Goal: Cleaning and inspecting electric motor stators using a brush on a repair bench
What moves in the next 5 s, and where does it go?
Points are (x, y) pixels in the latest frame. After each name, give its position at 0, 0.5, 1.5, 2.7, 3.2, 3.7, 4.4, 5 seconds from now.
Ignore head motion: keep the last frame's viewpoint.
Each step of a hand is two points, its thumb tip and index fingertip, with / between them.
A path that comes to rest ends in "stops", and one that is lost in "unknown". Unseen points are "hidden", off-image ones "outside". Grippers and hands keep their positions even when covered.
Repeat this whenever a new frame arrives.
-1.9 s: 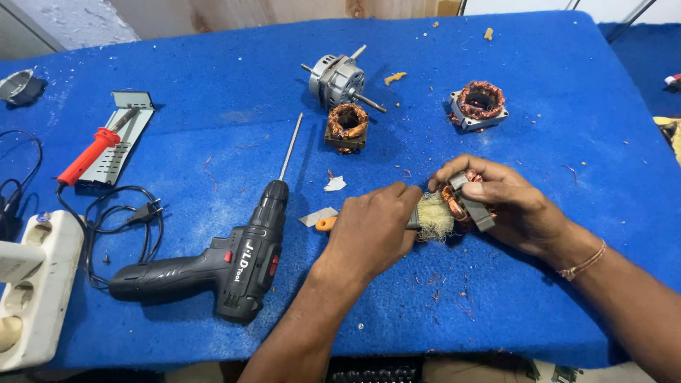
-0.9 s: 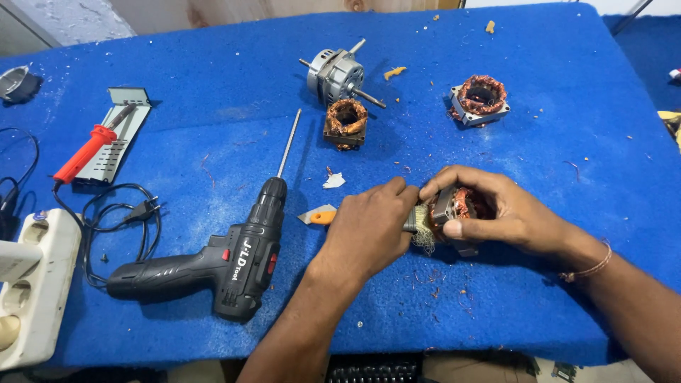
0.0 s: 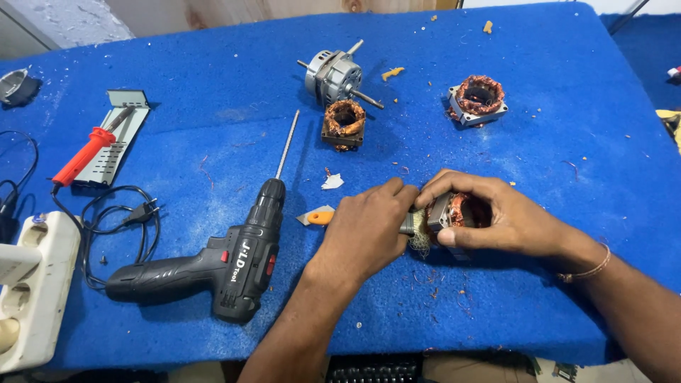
orange-handled paintbrush: (379, 220) (379, 222) (376, 222) (374, 221) (382, 219) (392, 203) (412, 227) (419, 225)
silver stator with copper windings: (458, 216) (455, 218) (449, 226) (450, 231) (462, 211) (477, 204) (473, 213) (492, 192)
left hand: (395, 223)/(407, 209) (395, 222)/(406, 208) (395, 223)/(407, 209) (397, 225)/(414, 201) (399, 218)/(408, 200) (412, 200)/(415, 193) (438, 245)/(449, 237) (439, 233)/(467, 207)
right hand: (439, 238)/(417, 209) (435, 241)/(415, 210) (430, 249)/(416, 217) (442, 249)/(423, 218) (456, 214)/(434, 192) (484, 189)/(445, 180) (476, 208)/(441, 188) (511, 165)/(456, 168)

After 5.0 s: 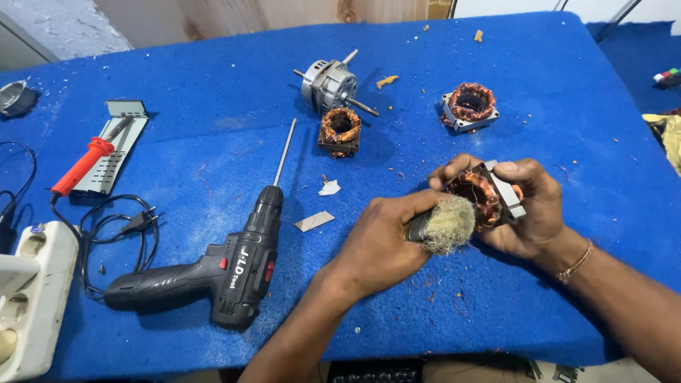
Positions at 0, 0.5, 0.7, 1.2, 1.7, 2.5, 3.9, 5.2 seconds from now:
orange-handled paintbrush: (415, 229) (382, 200) (378, 205) (377, 213) stops
silver stator with copper windings: (486, 196) (515, 156) (504, 148) (500, 136) (502, 145) (504, 150) stops
left hand: (434, 236)/(460, 210) (389, 202)/(392, 181) (395, 204)/(392, 162) (431, 253)/(417, 224) outside outside outside (393, 141)/(397, 142)
right hand: (502, 168)/(449, 172) (514, 141)/(504, 127) (485, 137)/(487, 121) (488, 126)/(490, 114) (486, 145)/(493, 137) (483, 182)/(477, 177) (462, 180)/(457, 181) (408, 135)/(400, 141)

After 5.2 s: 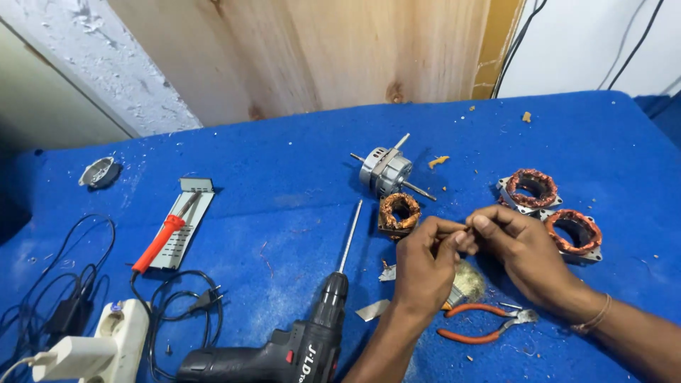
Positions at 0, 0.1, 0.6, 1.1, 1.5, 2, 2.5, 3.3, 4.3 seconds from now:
orange-handled paintbrush: (447, 300) (447, 300) (447, 300) (447, 300) (447, 300) (447, 300) (447, 300) (447, 300) (446, 272)
dark brown stator with copper windings: (399, 214) (399, 214) (399, 214) (408, 208) (457, 231) (460, 230) (457, 232) (463, 238) (490, 219)
left hand: (463, 232)/(467, 233) (449, 226)/(452, 224) (441, 235)/(431, 212) (431, 231)/(415, 215) (451, 220)/(450, 228) (447, 217)/(462, 214) (465, 218)/(460, 210) (472, 225)/(474, 225) (449, 276)/(440, 281)
right hand: (476, 222)/(465, 226) (479, 222)/(469, 227) (468, 238)/(460, 236) (466, 241)/(459, 240) (474, 236)/(470, 212) (469, 240)/(466, 209) (470, 242)/(463, 207) (481, 244)/(469, 211) (511, 209)/(482, 209)

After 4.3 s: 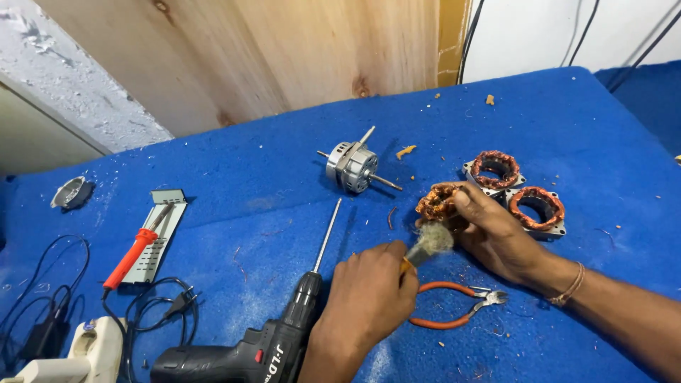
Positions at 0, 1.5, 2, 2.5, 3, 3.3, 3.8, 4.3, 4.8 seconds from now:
orange-handled paintbrush: (406, 264) (390, 225) (406, 230) (386, 217) (405, 227) (391, 225) (396, 227) (405, 232) (363, 223)
dark brown stator with copper windings: (445, 209) (453, 215) (453, 210) (450, 215) (451, 216) (447, 216) (444, 224) (447, 220) (446, 214)
left hand: (405, 267)/(398, 274) (403, 226)/(385, 235) (417, 238)/(400, 246) (395, 223)/(386, 239) (416, 231)/(399, 253) (408, 225)/(392, 246) (413, 227)/(414, 222) (418, 234)/(415, 244) (386, 222)/(384, 217)
right hand: (455, 196)/(432, 199) (460, 196)/(438, 197) (456, 223)/(435, 204) (458, 217)/(427, 211) (462, 202)/(434, 201) (456, 210)/(430, 210) (452, 231)/(422, 217) (456, 218)/(426, 219) (457, 195)/(436, 206)

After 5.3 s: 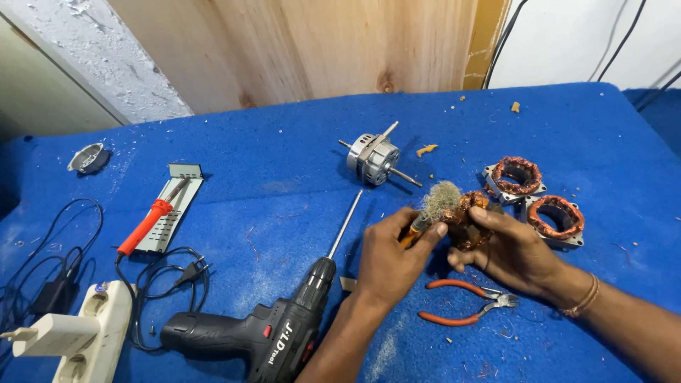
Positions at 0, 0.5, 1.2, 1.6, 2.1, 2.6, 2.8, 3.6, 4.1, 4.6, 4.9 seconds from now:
orange-handled paintbrush: (416, 228) (387, 216) (401, 222) (396, 224) (415, 231) (404, 228) (397, 226) (418, 227) (419, 227) (406, 219) (401, 227)
dark brown stator with copper windings: (469, 218) (471, 211) (467, 217) (469, 216) (468, 221) (457, 226) (453, 224) (463, 219) (464, 222) (457, 222) (458, 223)
left hand: (450, 228)/(437, 226) (423, 222)/(423, 226) (440, 222)/(437, 227) (437, 214)/(435, 220) (444, 224)/(437, 230) (431, 227)/(432, 231) (421, 223)/(425, 228) (439, 223)/(429, 220) (437, 228)/(426, 221) (435, 222)/(429, 231) (433, 224)/(424, 234)
right hand: (476, 212)/(446, 217) (484, 186)/(454, 208) (478, 206)/(447, 212) (486, 203)/(448, 208) (478, 211)/(439, 227) (471, 218)/(433, 217) (469, 234)/(436, 212) (442, 248)/(443, 192) (442, 251)/(447, 192) (439, 254)/(446, 198) (434, 257)/(448, 193)

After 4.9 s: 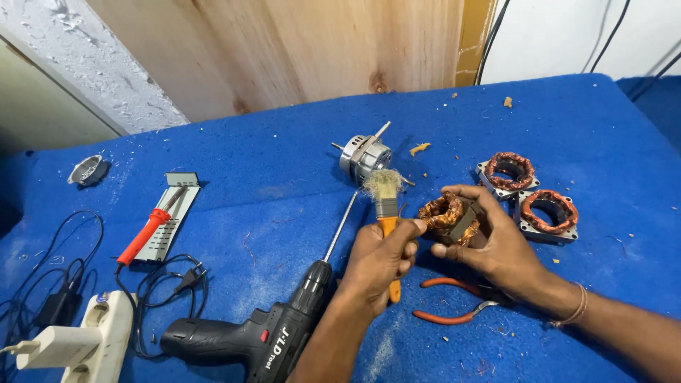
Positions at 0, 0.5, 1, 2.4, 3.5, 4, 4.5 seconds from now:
orange-handled paintbrush: (388, 228) (380, 220) (405, 228) (398, 220) stops
dark brown stator with copper windings: (451, 220) (454, 205) (460, 214) (454, 198) (452, 206) stops
orange-handled cutting pliers: (463, 301) (463, 301) (463, 301) (451, 258) (411, 241) (409, 238) (406, 236)
left hand: (424, 223)/(416, 233) (423, 221)/(419, 223) (428, 230)/(420, 226) (451, 267)/(433, 279) (418, 248)/(391, 261) (410, 246)/(388, 260) (405, 240)/(386, 257)
right hand: (427, 255)/(440, 191) (443, 230)/(453, 179) (435, 249)/(443, 186) (452, 229)/(449, 173) (452, 243)/(444, 181) (451, 240)/(443, 181) (449, 239)/(441, 182)

